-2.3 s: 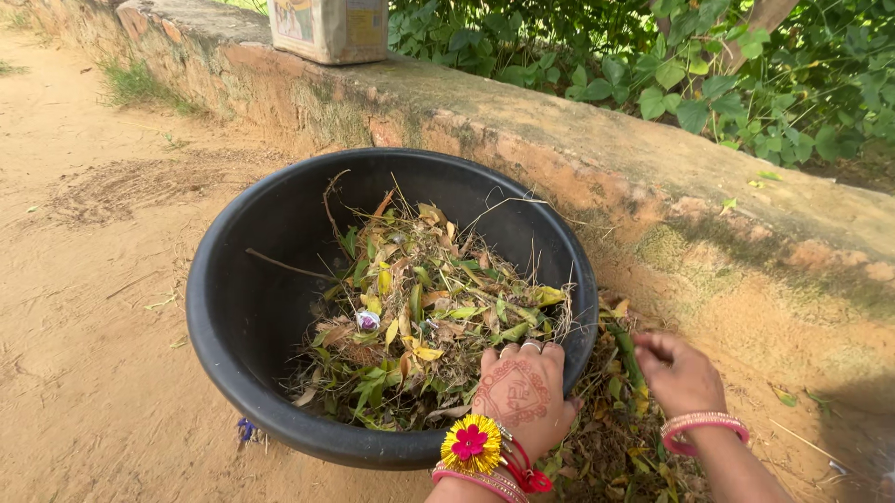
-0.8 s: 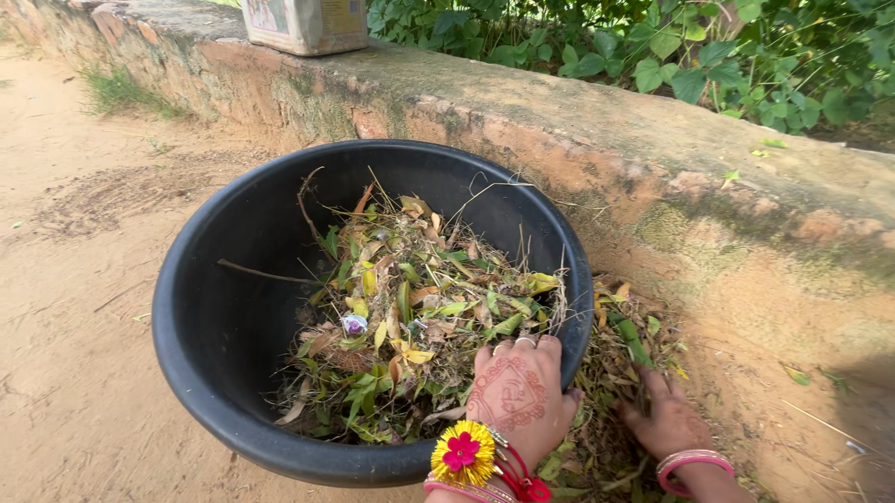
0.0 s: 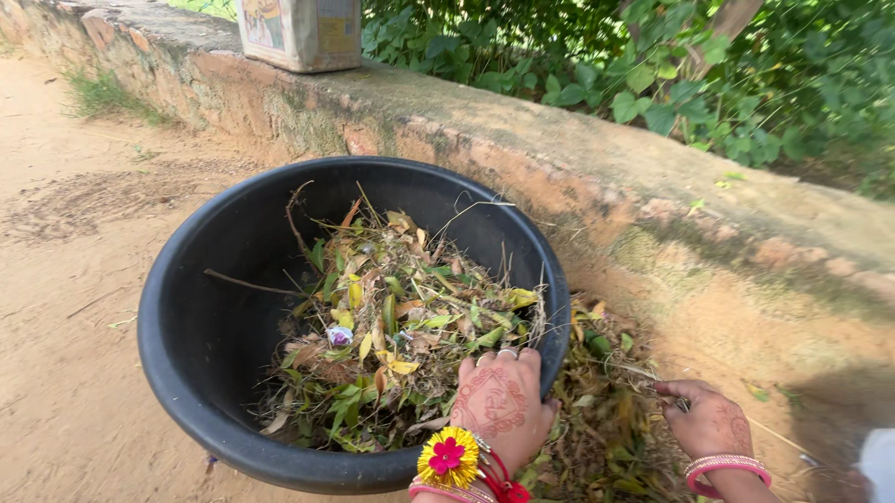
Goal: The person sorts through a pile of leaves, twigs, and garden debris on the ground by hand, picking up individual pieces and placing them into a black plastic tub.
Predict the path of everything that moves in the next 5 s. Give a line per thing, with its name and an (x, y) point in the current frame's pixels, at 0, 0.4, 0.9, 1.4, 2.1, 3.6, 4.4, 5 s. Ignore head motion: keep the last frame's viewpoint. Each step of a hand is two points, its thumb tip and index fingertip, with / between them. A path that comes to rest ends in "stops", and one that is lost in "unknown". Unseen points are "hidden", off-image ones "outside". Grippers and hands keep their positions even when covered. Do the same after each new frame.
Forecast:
dry stalk with roots: (646, 377) (673, 351) (727, 250) (539, 152) (329, 250) (283, 352) stops
long green and yellow leaf: (607, 366) (607, 366) (607, 366) (607, 366) (607, 366) (607, 366) (580, 363) (577, 377)
left hand: (557, 406)/(529, 376) (544, 414)/(518, 381) (531, 408)/(501, 372) (440, 311)/(402, 265) (334, 279)/(300, 261) (623, 483)/(621, 422) (600, 468)/(591, 459) (610, 470)/(598, 455)
right hand: (667, 407)/(660, 387) (722, 382)/(715, 366) (791, 286)/(787, 270) (577, 173)/(580, 155) (351, 287)/(359, 271) (626, 416)/(632, 369) (587, 396)/(604, 350) (583, 404)/(579, 377)

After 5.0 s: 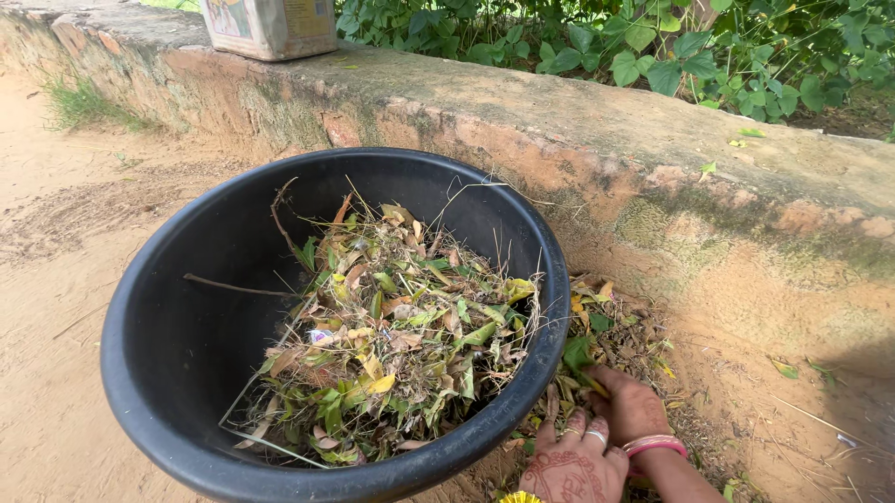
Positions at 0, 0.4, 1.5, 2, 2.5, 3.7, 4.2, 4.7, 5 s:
black plastic tub: (334, 327) (334, 327) (334, 327) (334, 327) (352, 320) (344, 326) (332, 318) stops
long green and yellow leaf: (582, 367) (651, 341) (366, 273) (279, 291) (314, 332) hidden hidden hidden hidden
left hand: (618, 469)/(605, 452) (641, 494)/(636, 443) (363, 261)/(381, 264) (345, 296)/(272, 272) (455, 397)/(465, 350) (384, 369)/(378, 329) (637, 496)/(631, 415) outside/(647, 482) outside/(628, 472)
right hand: (589, 396)/(584, 367) (647, 364)/(648, 348) (363, 319)/(359, 273) (455, 356)/(466, 339) (468, 337)/(478, 332) (470, 354)/(476, 349) (633, 455)/(622, 415) outside/(732, 477) outside/(675, 481)

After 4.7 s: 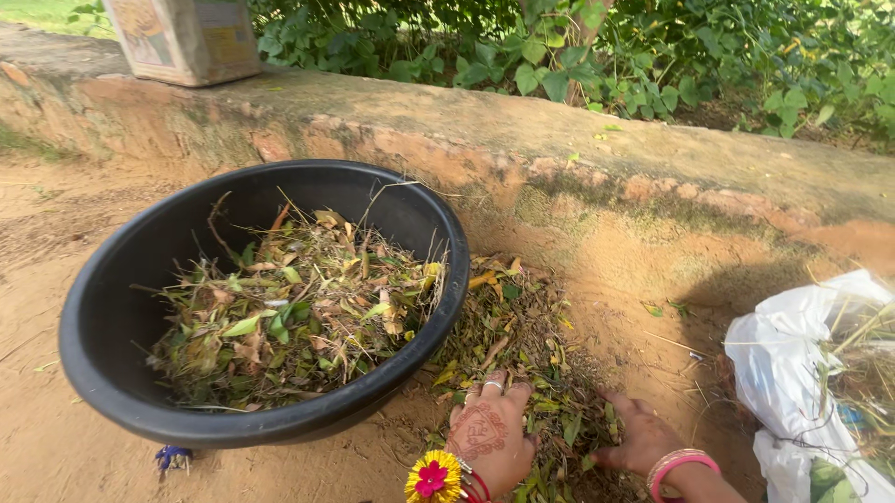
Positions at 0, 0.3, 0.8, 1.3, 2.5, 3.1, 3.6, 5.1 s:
small clump of leaves with gray scrap: hidden hidden (585, 388) (566, 379) (546, 310) (384, 303) (370, 308) (370, 308)
left hand: (534, 441)/(523, 389) (523, 437)/(512, 386) (520, 429)/(512, 382) (534, 417)/(526, 368) (446, 346)/(423, 294) (432, 364)/(414, 324) (439, 357)/(422, 329) (445, 355)/(425, 331)
right hand: (597, 462)/(603, 390) (571, 478)/(563, 400) (585, 403)/(581, 367) (557, 389)/(562, 367) (551, 313)/(548, 310) (402, 287)/(399, 264) (510, 305)/(503, 295) (524, 424)/(515, 412)

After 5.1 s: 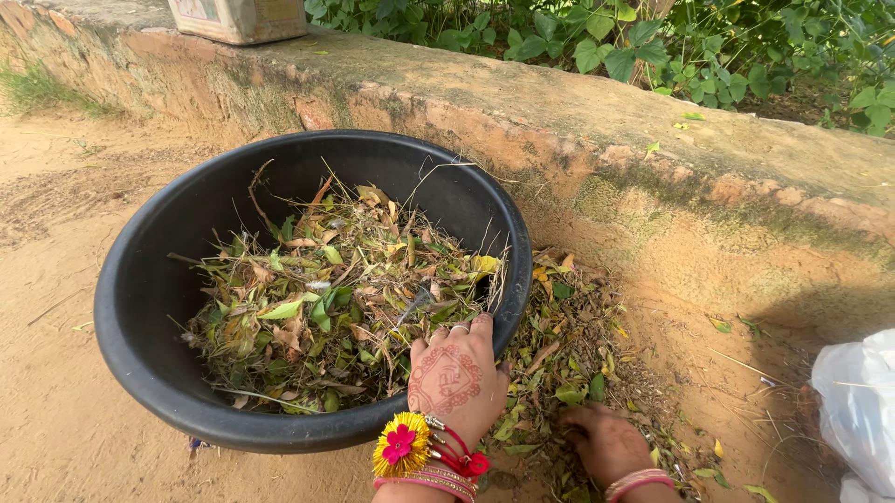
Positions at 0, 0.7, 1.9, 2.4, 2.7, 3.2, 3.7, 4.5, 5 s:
handful of green leaves: hidden hidden hidden hidden (617, 419) (619, 391) (586, 406) (509, 253) hidden
pile of leaves and garden debris: (573, 370) (581, 388) (573, 382) (573, 387) (575, 394) stops
right hand: (572, 439)/(562, 424) (605, 498)/(625, 422) (483, 443)/(481, 421) (576, 444)/(552, 420) (628, 438)/(627, 413) (642, 411)/(636, 393) (603, 441)/(594, 413) (511, 252)/(511, 239) (498, 238)/(487, 244)

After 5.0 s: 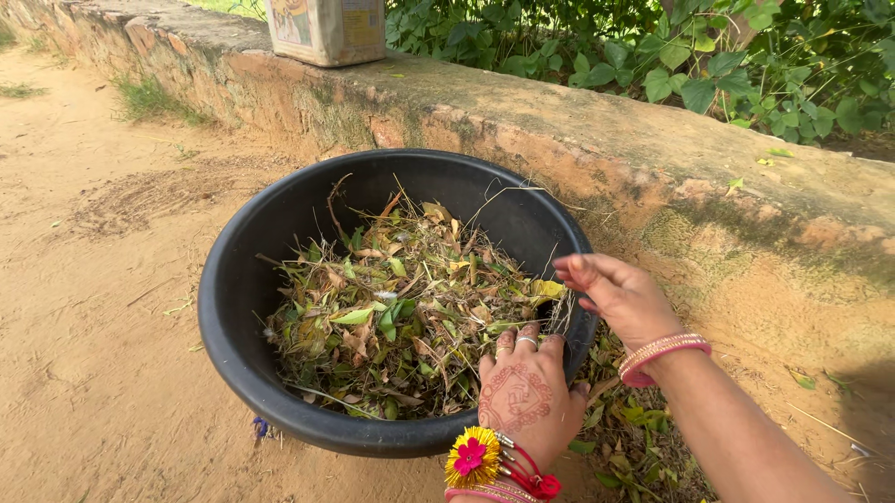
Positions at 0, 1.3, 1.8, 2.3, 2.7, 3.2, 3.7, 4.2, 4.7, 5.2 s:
black plastic tub: (399, 302) (427, 286) (442, 291) (447, 297) (454, 292) (418, 302) (437, 295) (413, 293) (392, 290) (380, 290)
pile of leaves and garden debris: (629, 426) (627, 356) (638, 382) (651, 397) (625, 383) (662, 385) (647, 360) (648, 417) (654, 435) (671, 459)
left hand: (582, 388)/(551, 347) (573, 381)/(552, 330) (581, 378)/(565, 319) (573, 361)/(560, 304) (564, 357)/(561, 313) (565, 372)/(564, 322) (568, 351)/(563, 325) (569, 370)/(561, 320) (575, 365)/(571, 320) (577, 381)/(567, 325)
right hand: (574, 260)/(558, 265) (564, 314)/(573, 280) (608, 394)/(603, 352) (631, 377)/(637, 361) (555, 351)/(561, 330) (633, 476)/(604, 445) (550, 339)/(557, 310) (683, 398)/(686, 369) (665, 452)/(686, 410) outside/(700, 466)

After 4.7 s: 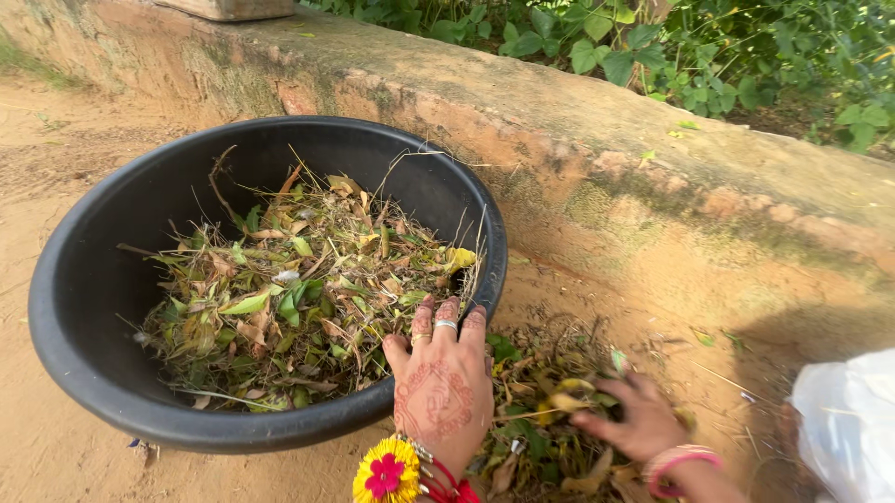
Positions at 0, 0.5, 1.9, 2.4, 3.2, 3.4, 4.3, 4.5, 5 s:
bunch of leaves with long bent straw: hidden hidden (556, 425) (574, 419) (671, 307) (632, 267) (362, 110) (330, 291) (330, 291)
pile of leaves and garden debris: (559, 412) (572, 441) (573, 443) (574, 433) stops
left hand: (476, 352)/(473, 304) (479, 368)/(469, 311) (493, 375)/(474, 319) (493, 375)/(474, 320) (503, 375)/(477, 321) (507, 375)/(478, 314) (403, 279)/(342, 250) (374, 269)/(320, 247) (454, 315)/(430, 284)
right hand: (575, 423)/(596, 380) (623, 481)/(605, 434) (564, 480)/(569, 408) (584, 436)/(580, 414) (679, 309)/(677, 302) (642, 259)/(639, 253) (346, 58)/(348, 61) (363, 121)/(367, 122) (489, 267)/(482, 260)

